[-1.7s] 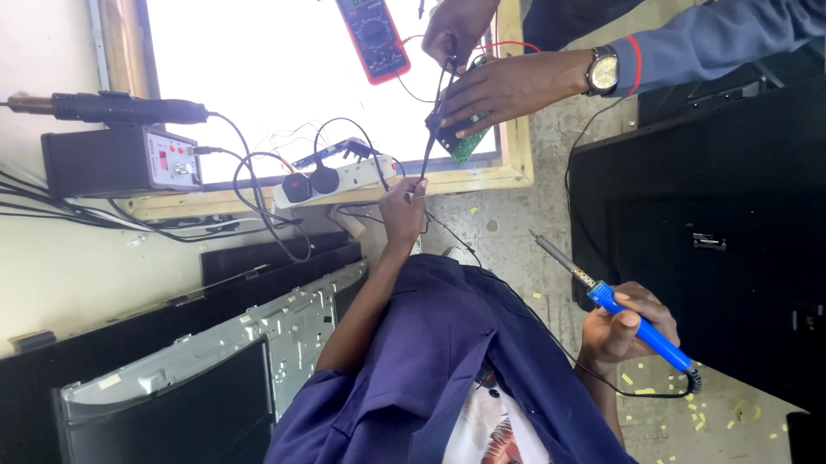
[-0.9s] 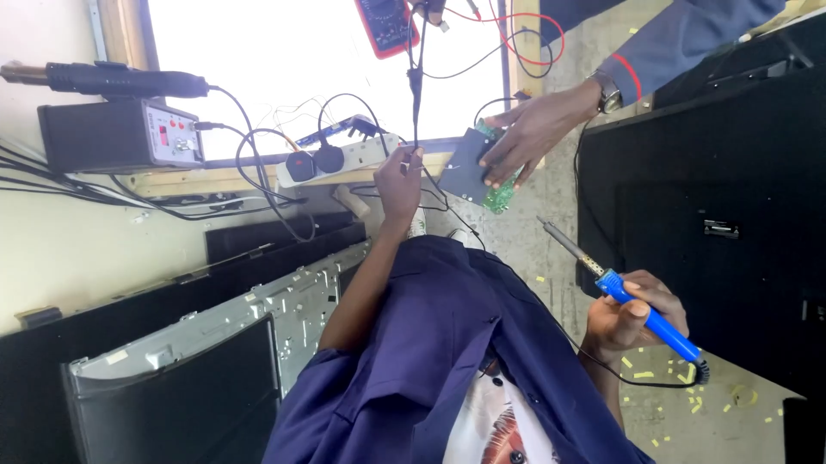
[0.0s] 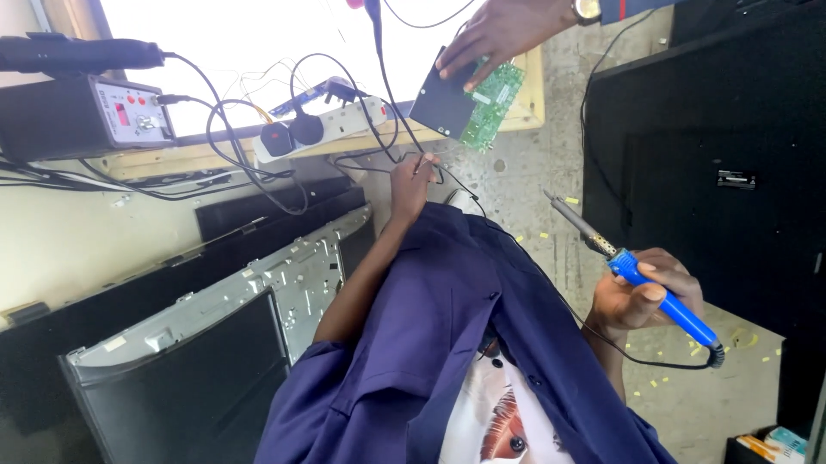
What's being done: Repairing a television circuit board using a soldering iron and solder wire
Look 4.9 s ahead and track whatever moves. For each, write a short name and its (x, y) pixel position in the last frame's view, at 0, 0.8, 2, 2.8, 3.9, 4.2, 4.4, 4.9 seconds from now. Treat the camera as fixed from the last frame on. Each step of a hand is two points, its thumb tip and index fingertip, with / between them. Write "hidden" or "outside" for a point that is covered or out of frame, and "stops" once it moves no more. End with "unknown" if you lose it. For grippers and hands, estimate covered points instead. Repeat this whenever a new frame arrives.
blue soldering iron: (635, 272) (658, 284) (657, 305) (648, 299) (649, 295) (633, 286) stops
black power cord with plug: (341, 90) (330, 90) (325, 84) (341, 74) (349, 91) (328, 132) stops
left hand: (430, 156)/(440, 165) (407, 216)/(405, 221) (319, 100)/(327, 90) (338, 82)/(333, 78) (360, 90)/(339, 103) (341, 120)/(307, 142) (341, 112)/(318, 137) (346, 120)/(321, 133)
right hand: (654, 289)/(647, 272) (686, 299)/(672, 281) (686, 326)/(673, 304) (674, 316)/(658, 295) (677, 314)/(662, 294) (662, 304)/(648, 284) stops

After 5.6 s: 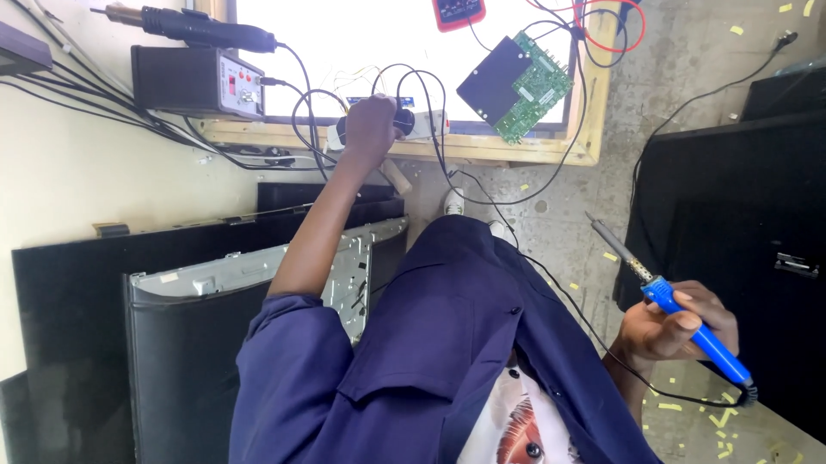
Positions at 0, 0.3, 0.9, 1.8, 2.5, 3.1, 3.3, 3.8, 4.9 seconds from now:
blue soldering iron: (667, 299) (661, 291) (649, 276) (586, 78) (572, 100) (619, 89) (596, 93) (585, 92) (582, 97)
piece of solder wire: hidden hidden hidden (521, 77) (518, 99) (501, 79) stops
black power cord with plug: (403, 122) (407, 127) (407, 121) (413, 71) stops
left hand: (405, 135)/(390, 123) (397, 131)/(396, 127) (409, 135)/(393, 123) (510, 79)/(509, 80) (504, 76)/(506, 84) (489, 91)/(485, 86) stops
right hand: (693, 314)/(681, 301) (686, 307)/(674, 294) (671, 287)/(666, 279) (571, 98)/(579, 96) (569, 119)/(577, 106) (618, 108)/(627, 93) (618, 87)/(609, 91) (604, 79)/(597, 95) (599, 87)/(594, 98)

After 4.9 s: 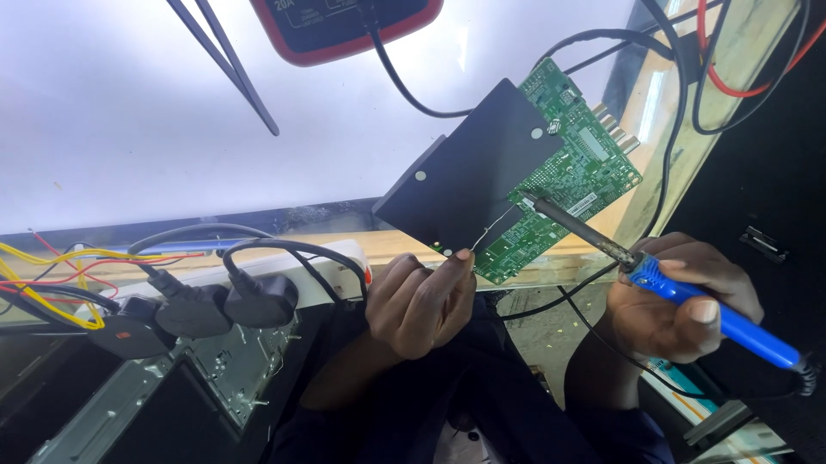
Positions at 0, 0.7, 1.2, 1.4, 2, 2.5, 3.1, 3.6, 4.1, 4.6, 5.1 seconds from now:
blue soldering iron: (652, 276) (641, 302) (631, 309) (631, 310) (634, 309) (631, 310) (632, 309) (632, 309) (632, 308) (637, 308) (633, 301)
left hand: (455, 249)/(460, 252) (456, 249)/(461, 252) (458, 253)/(463, 255) (461, 250)/(464, 254) (462, 249)/(465, 251) (461, 248)/(464, 251) (457, 249)/(464, 251) (463, 247)/(465, 249) (460, 250)/(461, 255) (467, 249)/(463, 252) (472, 250)/(468, 251)
right hand: (706, 305)/(672, 271) (668, 340)/(648, 306) (648, 354)/(626, 316) (651, 354)/(628, 318) (656, 353)/(631, 314) (650, 352)/(628, 318) (651, 351)/(629, 315) (652, 352)/(628, 315) (655, 349)/(633, 315) (659, 346)/(639, 317) (659, 340)/(638, 309)

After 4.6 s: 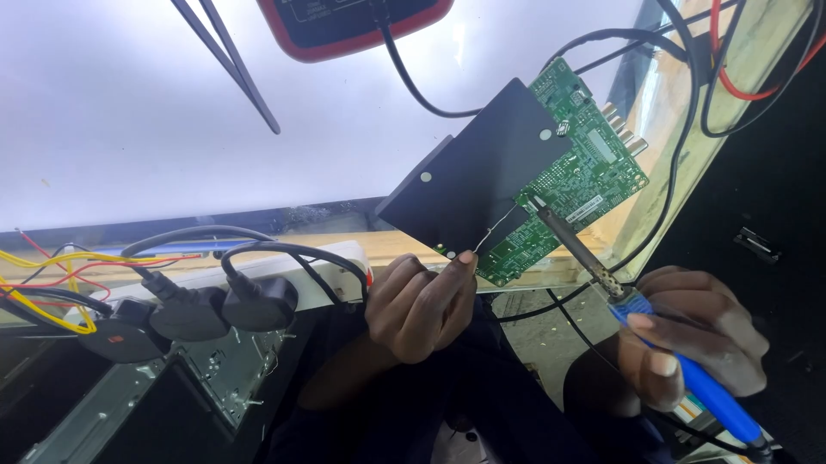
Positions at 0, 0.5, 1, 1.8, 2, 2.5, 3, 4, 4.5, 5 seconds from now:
left hand: (467, 252)/(463, 255) (471, 253)/(468, 254) (471, 252)/(468, 254) (471, 253)/(467, 255) (472, 252)/(467, 255) (472, 250)/(469, 252) (453, 256)/(472, 252) (457, 248)/(468, 254) (450, 252)/(471, 254) (448, 250)/(472, 253)
right hand: (659, 350)/(638, 321) (659, 344)/(638, 313) (665, 345)/(643, 311) (671, 345)/(647, 311) (672, 348)/(649, 312) (668, 344)/(646, 311) (667, 348)/(642, 314) (667, 351)/(641, 315) stops

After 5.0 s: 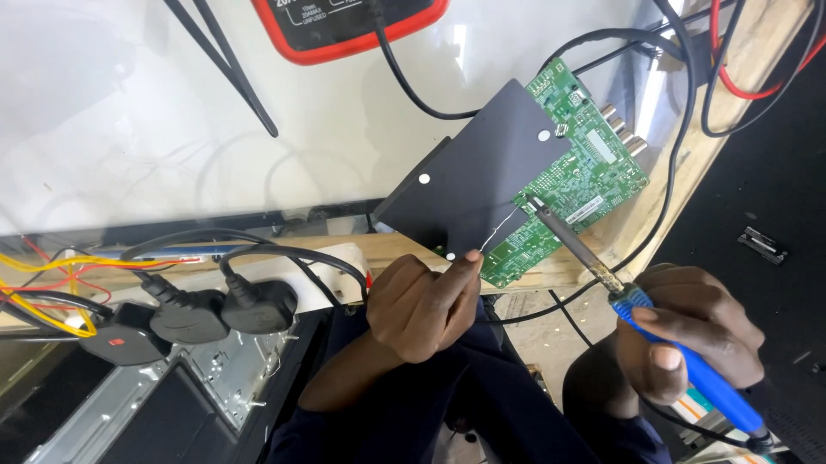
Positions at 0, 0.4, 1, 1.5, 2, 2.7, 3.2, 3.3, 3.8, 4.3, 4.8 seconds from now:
blue soldering iron: (636, 308) (634, 308) (630, 312) (629, 311) (629, 312) outside outside outside outside outside outside
piece of solder wire: (497, 228) (497, 228) (497, 228) (496, 227) (496, 230) (480, 404) hidden hidden hidden outside hidden
left hand: (448, 251)/(471, 253) (454, 251)/(470, 254) (447, 248)/(471, 252) (451, 248)/(470, 250) (454, 252)/(467, 254) (442, 412)/(445, 405) outside outside outside outside unknown
right hand: (672, 355)/(646, 319) (665, 355)/(642, 320) (654, 358)/(630, 322) (655, 356)/(631, 320) (650, 360)/(627, 320) outside outside outside outside outside outside

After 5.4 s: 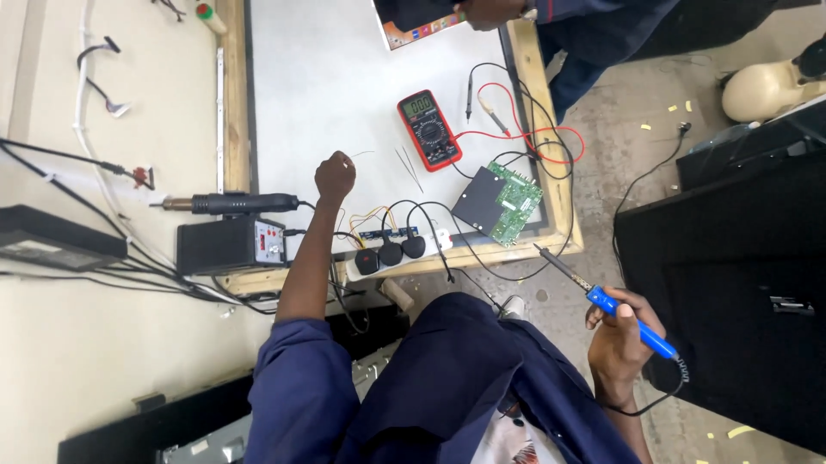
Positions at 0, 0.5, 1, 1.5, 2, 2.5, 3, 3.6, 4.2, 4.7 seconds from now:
blue soldering iron: (607, 303) (609, 306) (605, 303) (600, 302) (599, 302) (605, 311) (607, 311) (604, 309) (596, 312) (596, 317)
piece of solder wire: (359, 153) (352, 148) (345, 140) (352, 135) (443, 198) (450, 207) (352, 152) (351, 155) (339, 168) (339, 168)
left hand: (346, 162)/(348, 163) (332, 153)/(339, 152) (338, 155)/(339, 149) (345, 152)/(351, 147) (406, 212)/(425, 197) (414, 215)/(424, 204) (333, 156)/(337, 151) (338, 160)/(337, 149) (399, 258)/(406, 248) (245, 372)/(258, 366)
right hand: (621, 308)/(606, 293) (622, 311)/(608, 297) (621, 309)/(607, 295) (616, 307)/(603, 297) (615, 311)/(603, 297) (621, 319)/(607, 305) (620, 318)/(608, 304) (620, 317)/(604, 303) (612, 318)/(597, 303) (612, 324)/(596, 308)

